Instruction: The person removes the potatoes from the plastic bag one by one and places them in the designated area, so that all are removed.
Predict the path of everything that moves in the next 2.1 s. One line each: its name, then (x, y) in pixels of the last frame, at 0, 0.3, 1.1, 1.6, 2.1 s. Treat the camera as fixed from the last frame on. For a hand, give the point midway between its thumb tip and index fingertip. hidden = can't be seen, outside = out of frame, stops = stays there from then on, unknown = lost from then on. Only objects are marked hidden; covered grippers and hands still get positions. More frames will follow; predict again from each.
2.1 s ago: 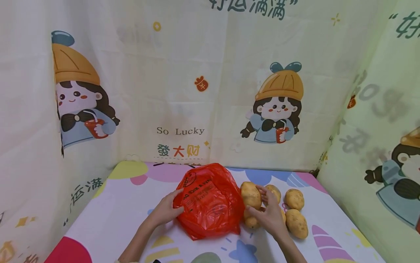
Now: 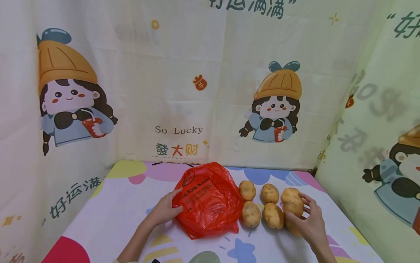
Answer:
large yellow potato: (292, 202) (297, 204) (314, 214) (316, 221) hidden
right hand: (295, 206) (302, 208) (318, 217) (321, 224) unknown

